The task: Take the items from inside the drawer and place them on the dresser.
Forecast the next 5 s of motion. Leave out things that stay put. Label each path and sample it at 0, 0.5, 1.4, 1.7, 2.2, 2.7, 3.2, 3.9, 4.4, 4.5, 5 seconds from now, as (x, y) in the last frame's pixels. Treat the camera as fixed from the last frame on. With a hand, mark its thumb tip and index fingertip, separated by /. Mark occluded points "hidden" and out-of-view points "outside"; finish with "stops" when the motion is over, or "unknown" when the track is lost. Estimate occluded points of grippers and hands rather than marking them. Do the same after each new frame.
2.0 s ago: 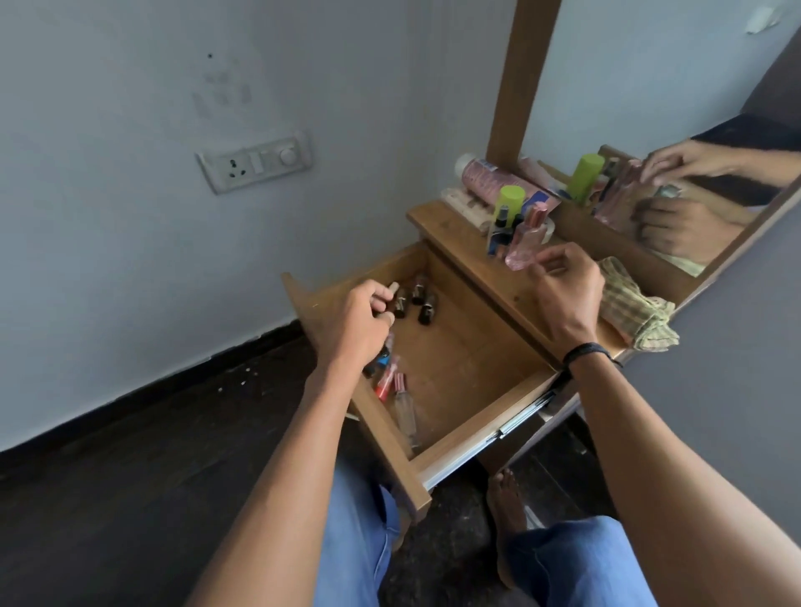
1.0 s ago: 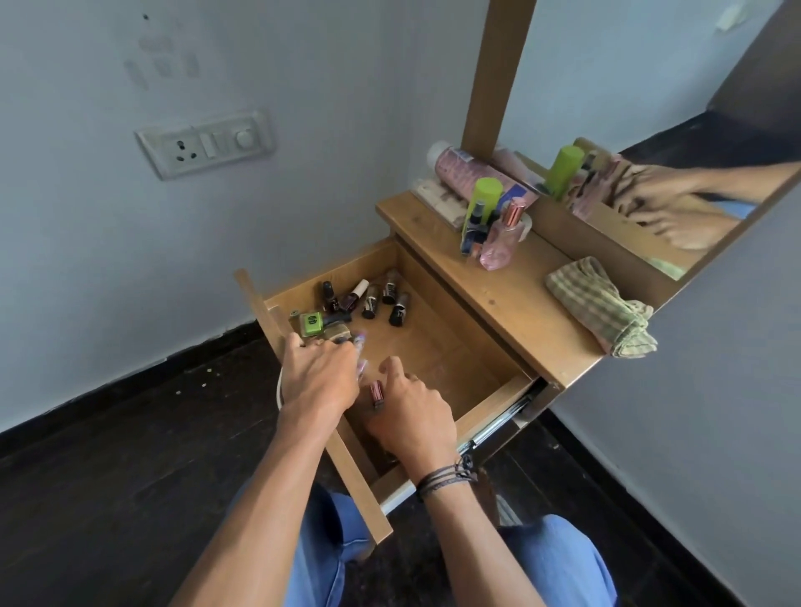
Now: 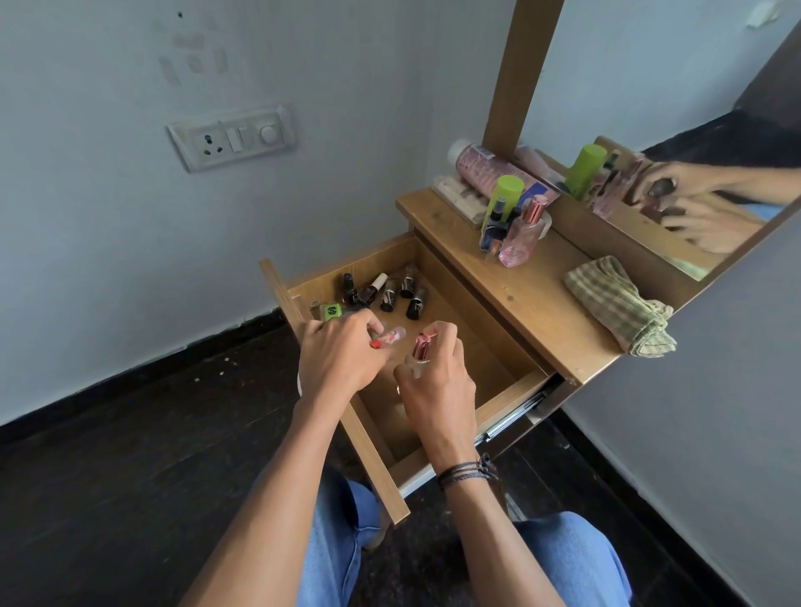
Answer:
clear perfume bottle with pink cap: (419, 357) (416, 364) (410, 370) (411, 369) (457, 310) (529, 247) (530, 244) (539, 241) (538, 243) (535, 247) (512, 244)
red lip balm tube: (388, 338) (371, 324) (379, 353) (381, 352) (382, 294) (415, 309) (417, 255) (472, 212) (474, 220) stops
left hand: (397, 337)/(378, 324) (386, 324)/(378, 313) (381, 357)/(391, 340) (384, 347)/(388, 326) (385, 292)/(375, 279) (421, 324)/(426, 291) (424, 253)/(426, 240) (472, 228)/(471, 204) (425, 253)/(431, 223) (392, 280)/(404, 256) (380, 344)/(374, 323)
right hand: (406, 366)/(425, 337) (400, 375)/(422, 340) (404, 382)/(419, 339) (404, 382)/(418, 343) (455, 314)/(482, 284) (515, 252)/(550, 229) (512, 269)/(545, 241) (511, 270)/(544, 241) (509, 277)/(547, 242) (510, 279)/(551, 242) (440, 320)/(439, 303)

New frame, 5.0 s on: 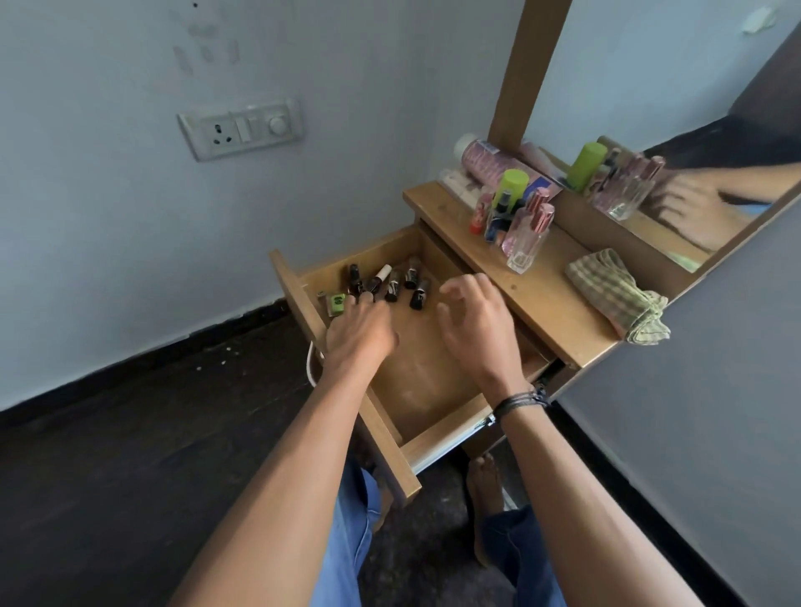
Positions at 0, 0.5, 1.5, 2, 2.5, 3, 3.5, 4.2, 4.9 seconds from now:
blue and pink lip balm tube: hidden hidden (400, 281) (386, 269) (386, 271) (422, 202) (450, 197) stops
clear nail polish with black cap: (419, 294) (420, 287) (494, 274) (444, 203) (459, 208) stops
left hand: (388, 331)/(381, 311) (378, 333)/(377, 320) (400, 289)/(391, 278) (393, 278)/(375, 256) (390, 283)/(381, 271) (429, 207)/(427, 198) (449, 208)/(450, 193) (389, 242)/(402, 224) (381, 286)/(387, 272)
right hand: (447, 307)/(446, 290) (416, 288)/(423, 280) (496, 275)/(502, 256) (464, 193)/(450, 193) (464, 196)/(459, 181) (516, 187)/(513, 164) (541, 245)/(570, 210) (525, 252)/(563, 216) (417, 273)/(404, 263)

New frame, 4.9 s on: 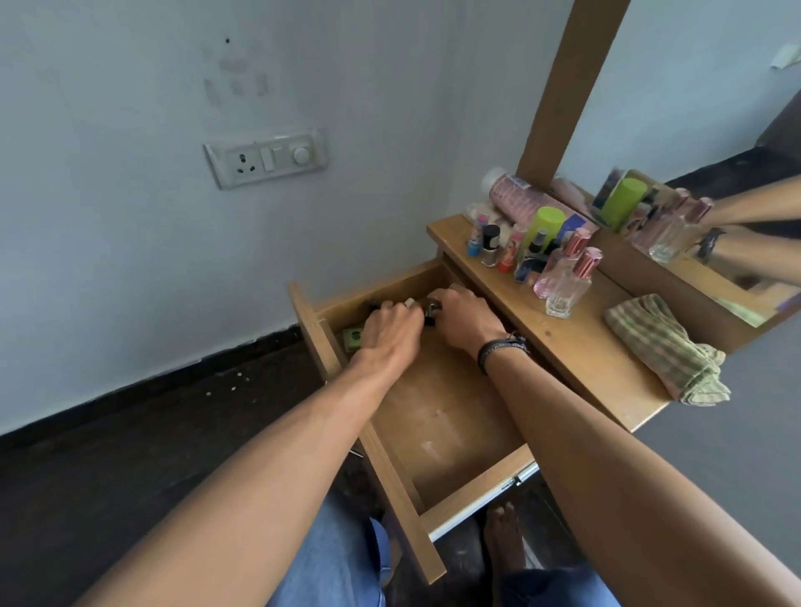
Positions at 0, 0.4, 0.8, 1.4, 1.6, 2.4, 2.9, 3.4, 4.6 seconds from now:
clear nail polish with black cap: (432, 313) (434, 319) (455, 335) (596, 309) (580, 311) (578, 307) (577, 306) (574, 317) (574, 317)
clear nail polish with black cap: hidden hidden hidden (461, 295) (488, 288) (538, 282) (538, 292) stops
left hand: (402, 322)/(409, 308) (410, 326)/(415, 304) (426, 316)/(413, 296) (466, 293)/(464, 278) (492, 284)/(487, 267) (542, 295)/(534, 260) (515, 309)/(509, 270) (385, 336)/(386, 322) (394, 362)/(388, 340)
right hand: (440, 310)/(426, 299) (441, 319)/(434, 319) (450, 341)/(455, 327) (581, 314)/(594, 297) (570, 319)/(588, 302) (566, 325)/(583, 306) (568, 330)/(590, 305) (541, 347)/(542, 346) (412, 324)/(413, 318)

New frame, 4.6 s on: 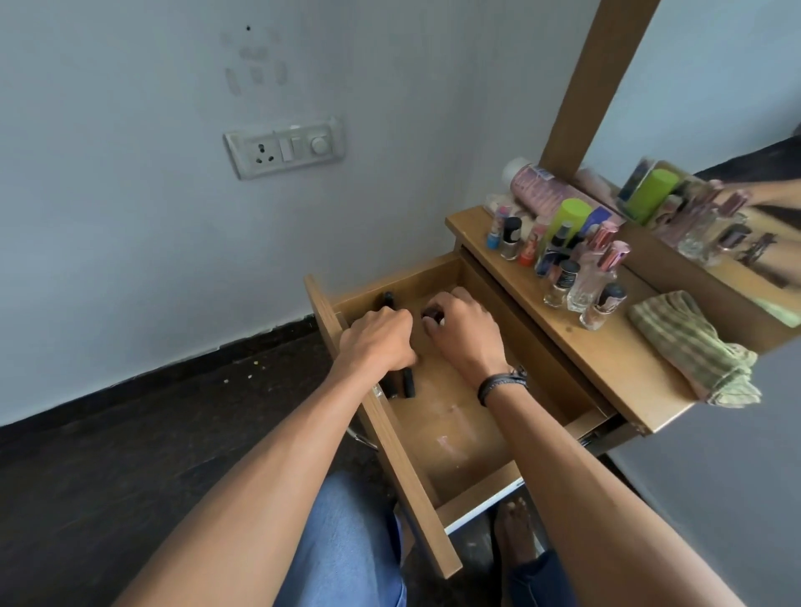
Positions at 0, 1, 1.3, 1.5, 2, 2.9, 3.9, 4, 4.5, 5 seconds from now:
dark nail polish with white cap: (433, 314) (486, 208) (487, 225) (487, 224) (499, 202) stops
beige nail polish with tall black cap: hidden (405, 304) (405, 302) (405, 300) (416, 267) (479, 202) stops
left hand: (410, 353)/(404, 331) (417, 314)/(415, 289) (415, 306)/(412, 283) (415, 303)/(410, 276) (428, 272)/(415, 254) (479, 209)/(474, 189) (373, 319)/(374, 310) (372, 323)/(373, 316) (373, 324)/(371, 318) (390, 309)/(382, 292)
right hand: (428, 316)/(429, 309) (485, 201)/(492, 173) (487, 222)/(492, 197) (482, 213)/(495, 187) (542, 201)/(535, 194) (608, 271)/(652, 251) (460, 333)/(455, 326) (442, 339)/(432, 329) (411, 333)/(404, 319) (410, 337)/(408, 327)

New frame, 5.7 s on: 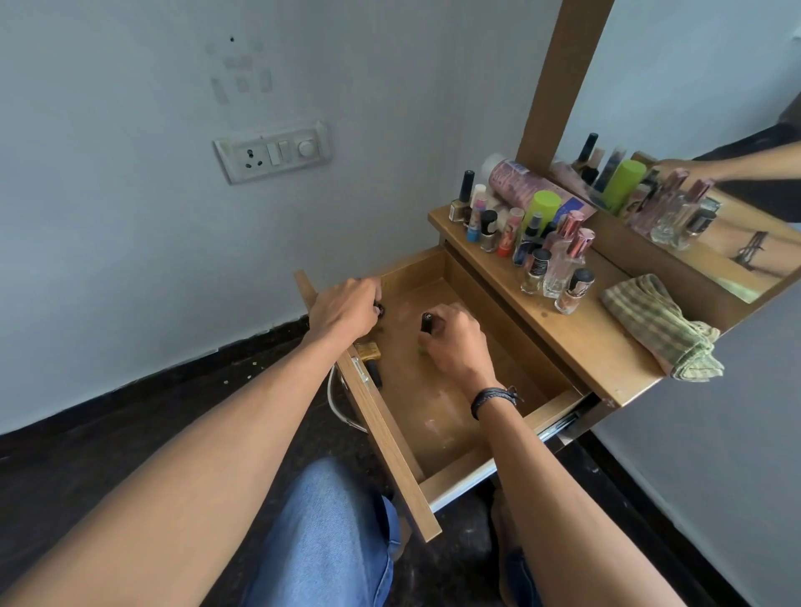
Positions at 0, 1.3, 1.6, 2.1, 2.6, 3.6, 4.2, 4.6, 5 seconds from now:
green nail polish: (427, 332) (613, 312) (607, 313) (604, 311) stops
dark red nail polish with black cap: (378, 309) (541, 287) (566, 304) (574, 308) stops
yellow nail polish: (369, 358) (369, 358) (369, 358) (369, 358) (369, 358) (393, 372) (460, 358) (612, 332) (608, 335)
left hand: (377, 305)/(375, 294) (535, 282)/(540, 257) (564, 294)/(563, 275) (568, 323)/(569, 288) (382, 338)/(388, 325) (373, 332)/(378, 335) (375, 330)/(385, 326) (374, 340)/(384, 331) (377, 337)/(385, 329)
right hand: (425, 334)/(422, 323) (581, 323)/(628, 300) (578, 334)/(620, 309) (578, 334)/(621, 308) (501, 385)/(515, 356) (403, 375)/(399, 367) (460, 351)/(460, 345) (616, 318)/(626, 297) (620, 317)/(632, 296)

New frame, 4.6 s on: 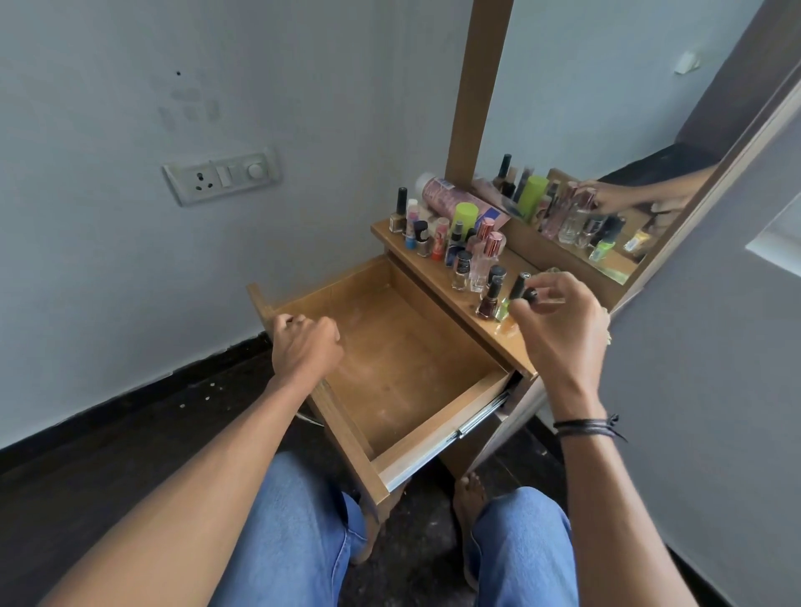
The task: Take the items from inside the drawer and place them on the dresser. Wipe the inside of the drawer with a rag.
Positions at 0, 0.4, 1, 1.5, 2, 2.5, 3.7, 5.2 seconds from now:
green checked rag: (568, 305) (564, 301) (559, 296) (604, 367) (431, 373) (375, 291) (384, 303) (380, 300)
left hand: (326, 340)/(336, 333) (329, 338)/(336, 330) (321, 337)/(335, 322) (296, 350)/(285, 314) (297, 340)/(264, 316) (285, 328)/(264, 312) stops
right hand: (518, 301)/(525, 284) (525, 301)/(533, 284) (540, 323)/(546, 297) (612, 331)/(621, 339) (439, 366)/(433, 347) (377, 297)/(378, 283) (372, 315)/(368, 294) (367, 305)/(367, 293)

